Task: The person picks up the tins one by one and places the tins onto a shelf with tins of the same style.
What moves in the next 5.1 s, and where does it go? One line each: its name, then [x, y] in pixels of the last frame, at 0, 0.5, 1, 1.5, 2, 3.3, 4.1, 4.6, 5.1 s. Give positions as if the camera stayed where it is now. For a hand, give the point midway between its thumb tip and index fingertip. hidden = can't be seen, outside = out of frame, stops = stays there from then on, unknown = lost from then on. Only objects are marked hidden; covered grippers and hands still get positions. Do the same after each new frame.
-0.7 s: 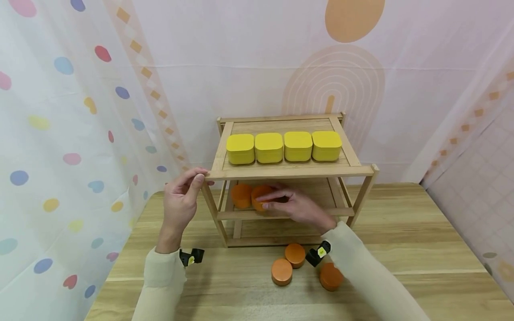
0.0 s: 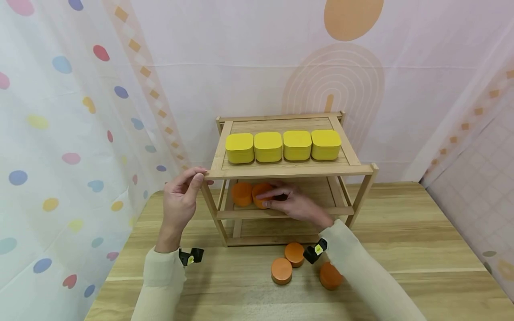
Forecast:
right hand: [249, 202] [249, 202] [250, 202] [250, 203] [251, 202] [258, 202] [278, 223] [290, 234] [303, 244]

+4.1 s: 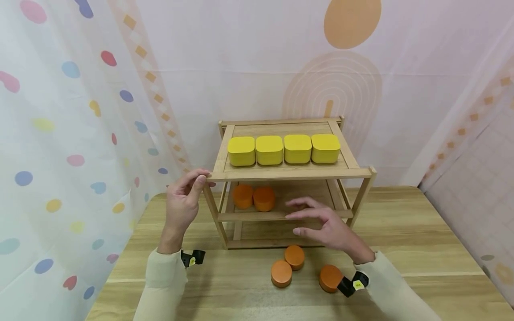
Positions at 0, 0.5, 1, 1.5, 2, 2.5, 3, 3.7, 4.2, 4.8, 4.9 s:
right hand: [278, 224] [290, 236] [303, 246] [309, 252] [315, 260] [318, 266] [321, 271] [321, 278] stops

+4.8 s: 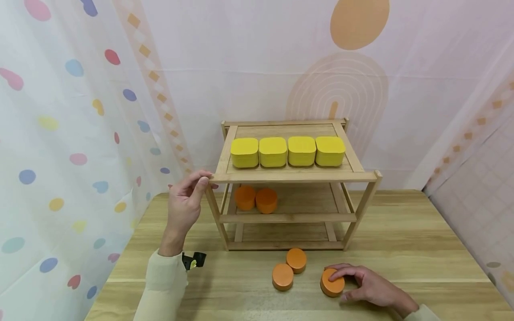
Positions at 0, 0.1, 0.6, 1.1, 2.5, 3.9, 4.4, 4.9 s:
round orange tin: [333, 282] [332, 282] [333, 281] hidden [331, 281] [328, 272] [330, 266] [331, 257]

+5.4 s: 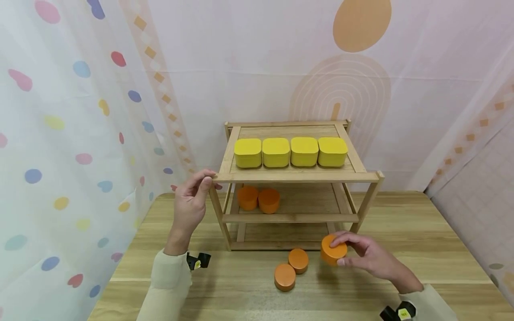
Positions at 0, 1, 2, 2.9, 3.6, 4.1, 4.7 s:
round orange tin: [333, 250] [327, 240] [319, 231] [302, 216] [294, 205] [291, 201] [291, 199]
right hand: [323, 252] [316, 243] [308, 235] [291, 219] [281, 206] stops

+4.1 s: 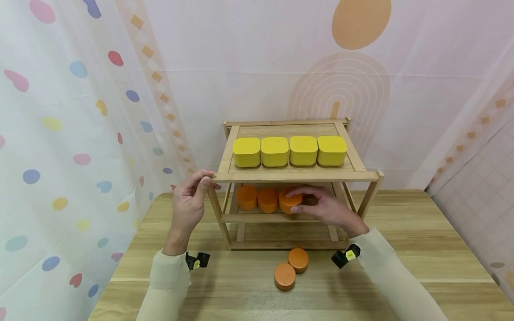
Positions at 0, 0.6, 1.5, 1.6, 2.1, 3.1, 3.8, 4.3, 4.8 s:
right hand: [277, 203] [277, 203] [277, 205] [277, 206] [277, 205] [276, 204] [281, 203] [295, 208] [299, 227]

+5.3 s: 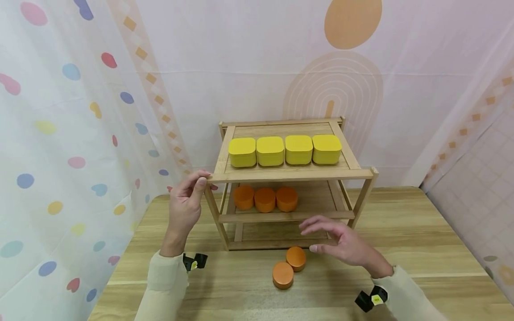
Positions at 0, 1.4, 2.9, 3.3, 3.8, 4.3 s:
right hand: [295, 240] [286, 249] [282, 253] [281, 257] stops

